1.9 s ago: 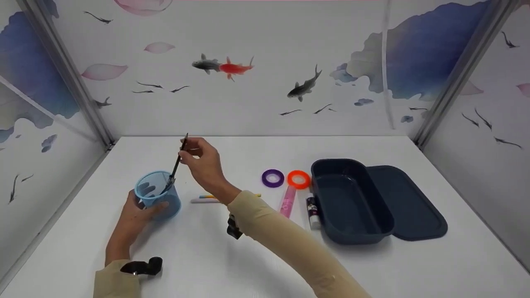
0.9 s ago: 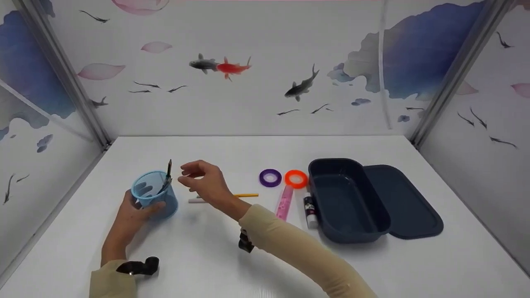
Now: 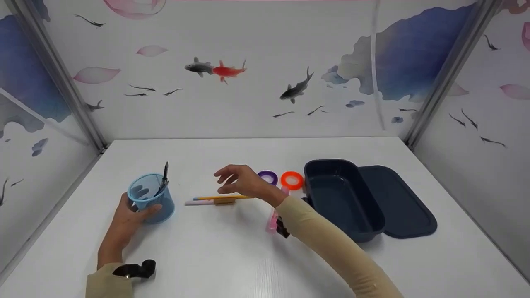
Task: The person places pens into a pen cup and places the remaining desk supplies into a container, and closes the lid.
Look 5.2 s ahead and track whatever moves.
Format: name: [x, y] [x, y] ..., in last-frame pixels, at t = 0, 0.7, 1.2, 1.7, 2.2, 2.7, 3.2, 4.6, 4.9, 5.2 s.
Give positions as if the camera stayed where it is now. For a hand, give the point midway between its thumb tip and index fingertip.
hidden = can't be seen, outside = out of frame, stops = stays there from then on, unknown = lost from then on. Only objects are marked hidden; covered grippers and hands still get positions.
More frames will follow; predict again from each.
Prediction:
white pen with tan cap: [210, 202] [210, 202] [209, 203] [209, 202] [207, 204] [205, 204] [205, 199] [189, 180] [182, 179] [174, 179]
right hand: [220, 185] [230, 197] [229, 200] [230, 202] [229, 204] [227, 198] [223, 194] [202, 163] [197, 162] [190, 163]

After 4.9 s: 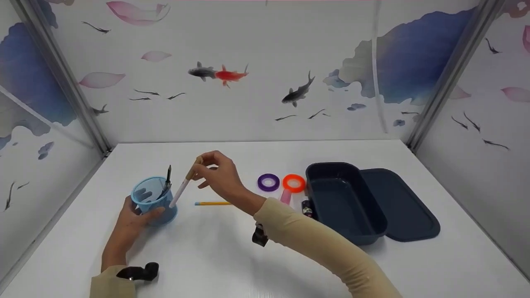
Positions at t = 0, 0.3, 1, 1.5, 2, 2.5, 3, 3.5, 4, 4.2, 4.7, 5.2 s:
white pen with tan cap: [185, 182] [177, 182] [166, 187] [159, 193] stops
right hand: [200, 165] [193, 166] [184, 176] [182, 185] [203, 183] [227, 183] [239, 188] [248, 192] [250, 198] [252, 199] [252, 202] [249, 203]

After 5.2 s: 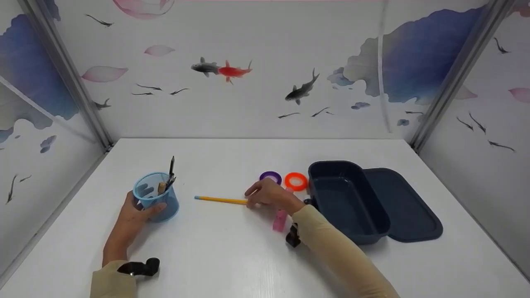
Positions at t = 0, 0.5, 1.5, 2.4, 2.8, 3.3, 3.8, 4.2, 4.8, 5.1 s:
yellow pencil: [225, 200] [223, 195] [226, 207] [200, 179] [199, 156] [188, 154] [176, 169] [172, 175] stops
right hand: [250, 200] [247, 189] [242, 171] [226, 148] [224, 130] [214, 131] [198, 149] [196, 160] [209, 177] [223, 177]

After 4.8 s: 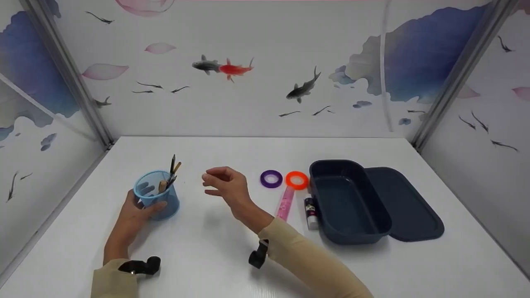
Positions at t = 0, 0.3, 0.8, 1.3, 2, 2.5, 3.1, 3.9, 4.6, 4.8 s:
right hand: [210, 175] [223, 176] [247, 178] [281, 177] [325, 166] [350, 161] [377, 169] [377, 185] stops

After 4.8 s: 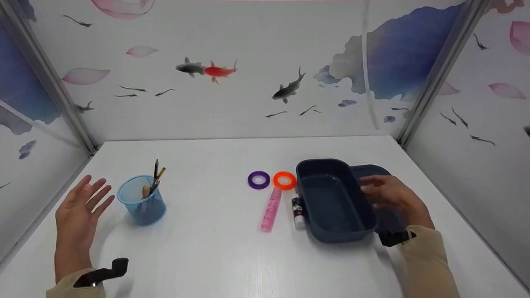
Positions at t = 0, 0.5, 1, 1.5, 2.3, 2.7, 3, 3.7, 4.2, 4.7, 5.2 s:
left hand: [97, 179] [106, 164] [155, 158] [183, 162] [238, 191] [250, 204] [260, 205] [268, 193] [275, 190] [281, 198] [280, 198]

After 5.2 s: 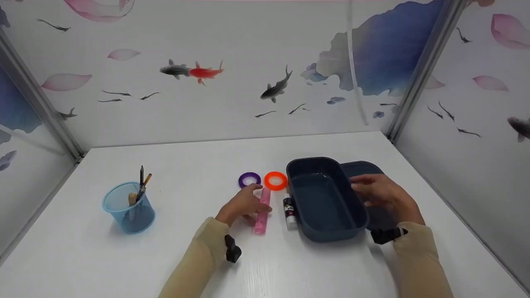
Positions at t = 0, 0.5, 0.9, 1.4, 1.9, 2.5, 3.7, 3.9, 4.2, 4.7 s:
pink glue tube: [263, 211] [261, 213] [259, 212] [262, 205] [281, 197] [307, 184] [330, 209] [332, 209] [345, 210] [345, 210]
left hand: [272, 198] [272, 199] [271, 198] [272, 191] [290, 182] [310, 172] [329, 194] [326, 190] [332, 194] [329, 186]

